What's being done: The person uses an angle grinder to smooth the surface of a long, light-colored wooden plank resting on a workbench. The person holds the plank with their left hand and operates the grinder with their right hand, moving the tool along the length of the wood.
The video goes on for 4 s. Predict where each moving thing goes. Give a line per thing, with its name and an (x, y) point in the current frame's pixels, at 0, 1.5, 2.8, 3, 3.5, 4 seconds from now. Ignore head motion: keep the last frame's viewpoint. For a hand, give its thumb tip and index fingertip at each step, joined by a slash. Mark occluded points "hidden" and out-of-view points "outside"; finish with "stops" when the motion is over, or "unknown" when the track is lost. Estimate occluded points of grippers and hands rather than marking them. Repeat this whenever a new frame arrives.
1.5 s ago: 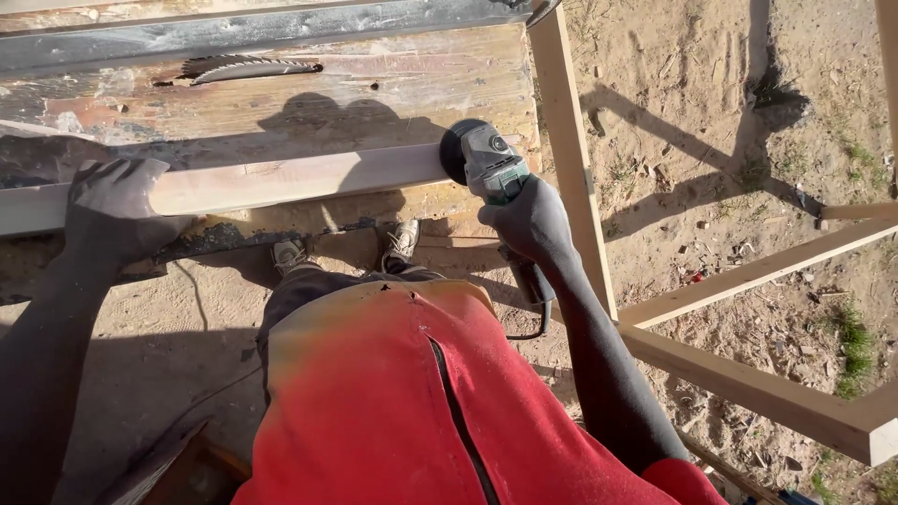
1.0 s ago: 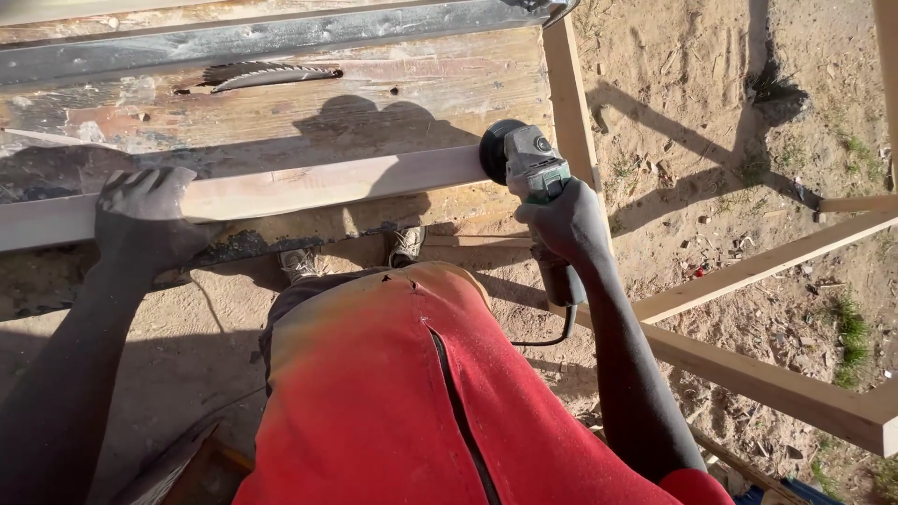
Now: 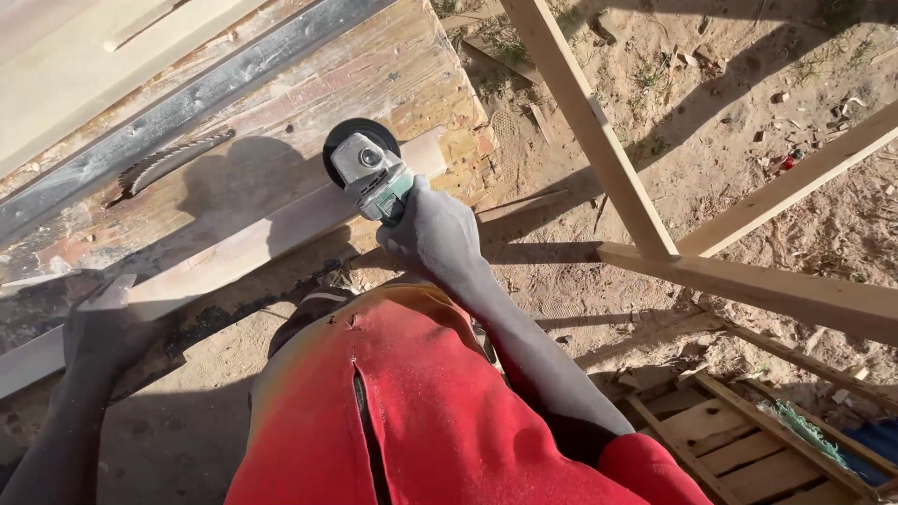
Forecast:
green angle grinder: (386, 194) (450, 199) (534, 185) (543, 180) (535, 182) (521, 179)
long light wooden plank: (210, 267) (198, 270) (192, 274) (192, 268) (191, 261) (192, 251)
left hand: (185, 305)/(139, 277) (223, 279)/(192, 245) (294, 270)/(255, 210) (296, 267)/(261, 208) (299, 247)/(266, 192) (296, 237)/(269, 187)
right hand: (395, 230)/(414, 211) (432, 216)/(442, 215) (515, 191)/(502, 181) (524, 184)/(512, 173) (518, 194)/(508, 184) (501, 186)/(492, 181)

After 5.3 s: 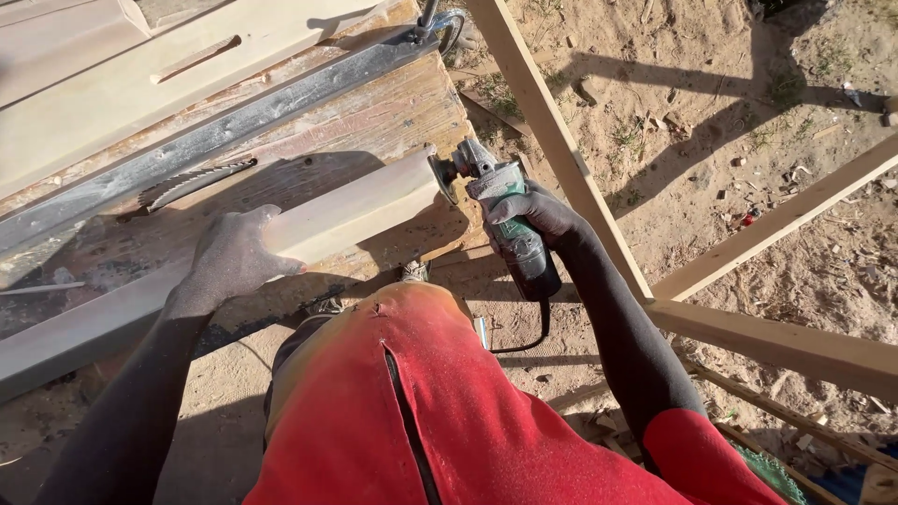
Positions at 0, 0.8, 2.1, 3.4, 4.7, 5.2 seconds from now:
green angle grinder: (505, 213) (493, 221) (471, 208) (409, 204) (362, 228) (478, 190)
long light wooden plank: (217, 269) (207, 274) (209, 274) (197, 283) (182, 288) (191, 282)
left hand: (300, 269)/(276, 216) (304, 250)/(289, 212) (285, 258)/(280, 228) (215, 302)/(182, 263) (203, 304)/(175, 267) (217, 298)/(188, 258)
right hand: (496, 212)/(490, 205) (477, 219)/(470, 220) (453, 235)/(467, 232) (396, 237)/(418, 226) (349, 267)/(367, 254) (480, 199)/(455, 194)

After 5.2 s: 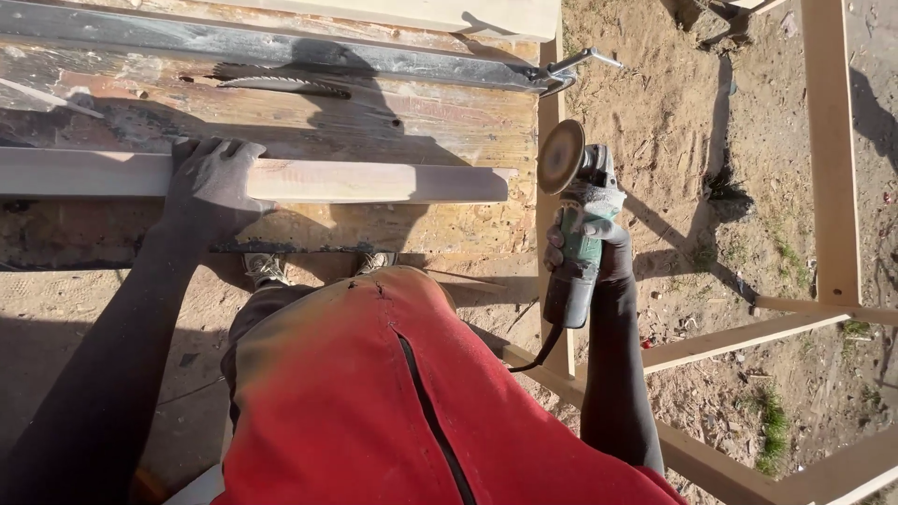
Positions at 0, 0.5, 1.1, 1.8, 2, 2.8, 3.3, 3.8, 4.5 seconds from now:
green angle grinder: (582, 224) (574, 223) (569, 217) (568, 215) (568, 214) (567, 224) (574, 242) (538, 249) (537, 230)
long light wooden plank: (255, 178) (265, 179) (261, 178) (259, 178) (258, 179) (257, 179) (254, 178) (248, 180) (221, 180)
left hand: (274, 206)/(263, 155) (298, 199)/(298, 167) (308, 205)/(298, 167) (309, 203)/(300, 164) (311, 204)/(300, 165) (306, 204)/(298, 170) (303, 200)/(298, 170) (300, 201)/(294, 172) (286, 203)/(288, 172)
right hand: (584, 232)/(557, 218) (573, 222)/(548, 219) (568, 218)/(542, 218) (567, 214)/(541, 214) (566, 215)/(542, 215) (566, 226)/(541, 224) (561, 246)/(554, 243) (510, 261)/(523, 258) (508, 246)/(524, 243)

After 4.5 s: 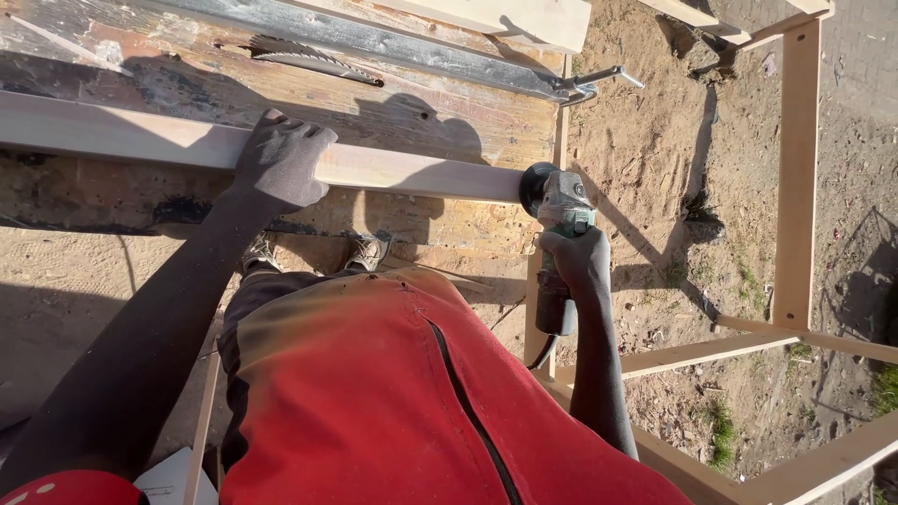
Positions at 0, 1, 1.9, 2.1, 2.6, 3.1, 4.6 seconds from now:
green angle grinder: (564, 231) (490, 217) (489, 247) (526, 257) (491, 237) (538, 269) (522, 261)
long light wooden plank: (260, 153) (228, 162) (272, 184) (272, 184) (266, 182) (261, 179) (224, 166)
left hand: (321, 182)/(326, 152) (194, 177)/(215, 132) (216, 182)/(218, 189) (219, 179)/(217, 195) (226, 192)/(220, 184) (250, 214)/(232, 144) (241, 209)/(239, 137)
right hand: (536, 244)/(549, 243) (466, 242)/(471, 239) (471, 271)/(477, 276) (503, 277)/(510, 277) (472, 262)/(473, 262) (517, 282)/(522, 285) (499, 278)/(511, 276)

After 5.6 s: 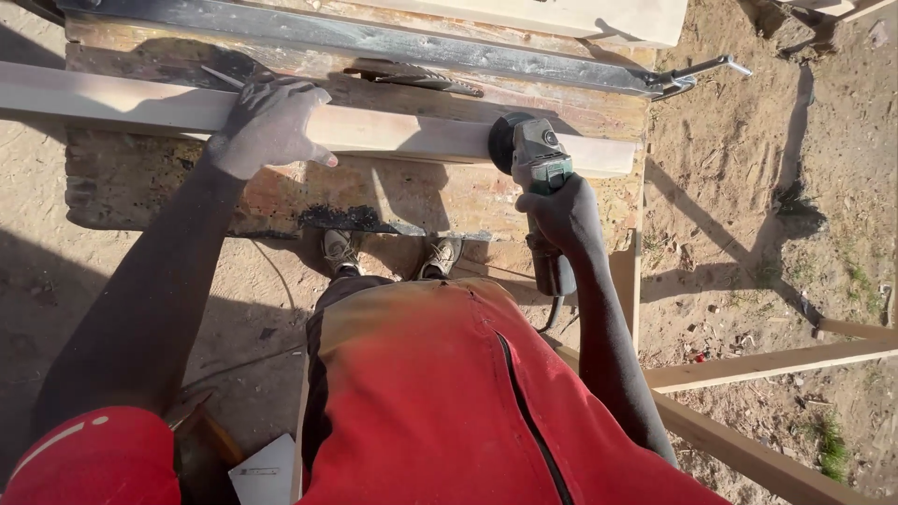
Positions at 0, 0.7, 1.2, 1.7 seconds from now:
green angle grinder: (544, 180) (546, 173) (625, 185) (689, 192)
long light wooden plank: (267, 119) (330, 138) (365, 142) (411, 144)
left hand: (335, 170)/(329, 95) (310, 159)/(323, 122) (397, 177)/(400, 124) (416, 176)/(414, 122)
right hand: (521, 211)/(529, 205) (523, 201)/(534, 197) (596, 209)/(608, 206) (668, 217)/(673, 214)

